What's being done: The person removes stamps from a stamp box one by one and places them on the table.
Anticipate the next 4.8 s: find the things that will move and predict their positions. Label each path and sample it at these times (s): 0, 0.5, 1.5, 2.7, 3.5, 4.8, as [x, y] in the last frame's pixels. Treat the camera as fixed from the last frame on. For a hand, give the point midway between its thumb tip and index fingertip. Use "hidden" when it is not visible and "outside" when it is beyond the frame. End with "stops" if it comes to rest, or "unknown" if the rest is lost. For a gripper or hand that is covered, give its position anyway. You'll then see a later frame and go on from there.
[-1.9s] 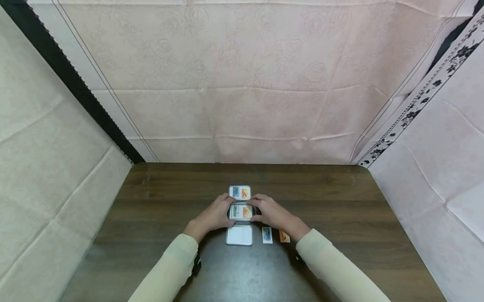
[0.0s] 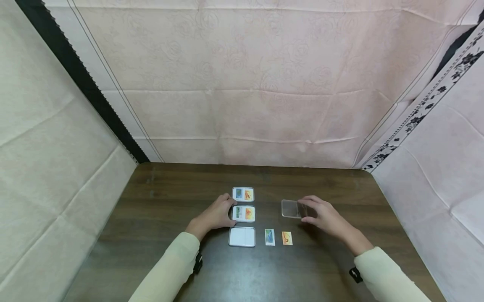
clear plastic box lid: [293, 209] [304, 211] [306, 218] stops
right hand: [298, 210] [307, 213] [310, 219] [298, 208] [272, 207] [249, 214]

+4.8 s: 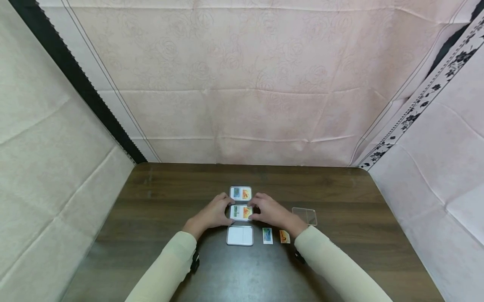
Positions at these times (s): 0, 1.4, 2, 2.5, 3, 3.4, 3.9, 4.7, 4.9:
orange and yellow stamp: [247, 212] [247, 211] [248, 211] [254, 208] [265, 207] [274, 209] [280, 211] stops
right hand: [246, 213] [246, 211] [247, 207] [253, 203] [265, 203] [274, 204] [279, 207] stops

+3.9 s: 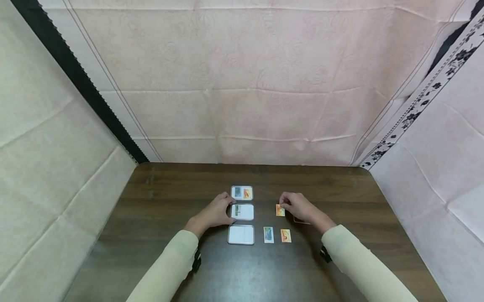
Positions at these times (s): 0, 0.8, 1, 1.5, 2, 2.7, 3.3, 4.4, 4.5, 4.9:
right hand: [279, 206] [282, 208] [281, 208] [280, 210] [280, 209] [271, 203] [252, 205] [239, 211] stops

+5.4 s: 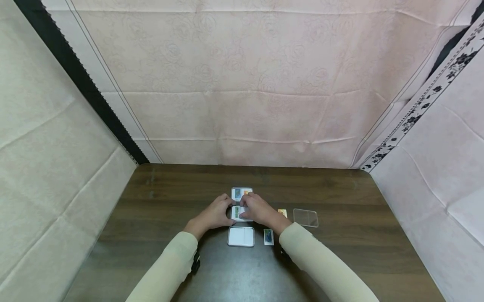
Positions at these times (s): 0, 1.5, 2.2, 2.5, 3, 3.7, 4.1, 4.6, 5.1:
green and white stamp: [237, 213] [239, 212] [249, 209] [256, 208] [265, 209] [268, 213] stops
right hand: [238, 213] [237, 207] [249, 204] [255, 203] [264, 205] [267, 208] [268, 209] [267, 209] [270, 205]

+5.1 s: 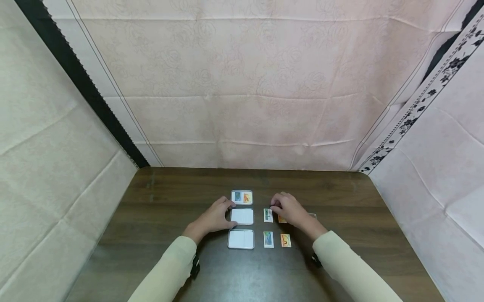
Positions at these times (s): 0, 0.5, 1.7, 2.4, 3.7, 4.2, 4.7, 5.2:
clear plastic box lid: [307, 219] [307, 219] [307, 219] [306, 220] [305, 220] [305, 220] [302, 216] [294, 212]
left hand: [235, 215] [247, 206] [289, 213] [298, 220] [298, 221] [297, 221] [294, 216] [287, 212]
right hand: [270, 207] [280, 205] [309, 215] [311, 221] [309, 222] [309, 221] [306, 217] [299, 214]

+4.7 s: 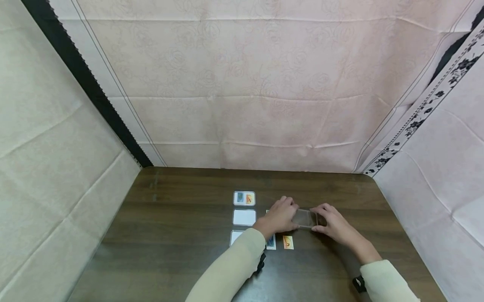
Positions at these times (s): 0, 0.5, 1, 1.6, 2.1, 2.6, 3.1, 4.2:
clear plastic box lid: [306, 218] [297, 214] [289, 211] [274, 209] [262, 210] [252, 212] [247, 216] [244, 217]
left hand: [297, 218] [290, 214] [282, 210] [267, 209] [255, 210] [246, 213] [241, 214] [238, 216]
right hand: [309, 219] [302, 216] [295, 213] [279, 210] [267, 211] [257, 214] [253, 216] [248, 217]

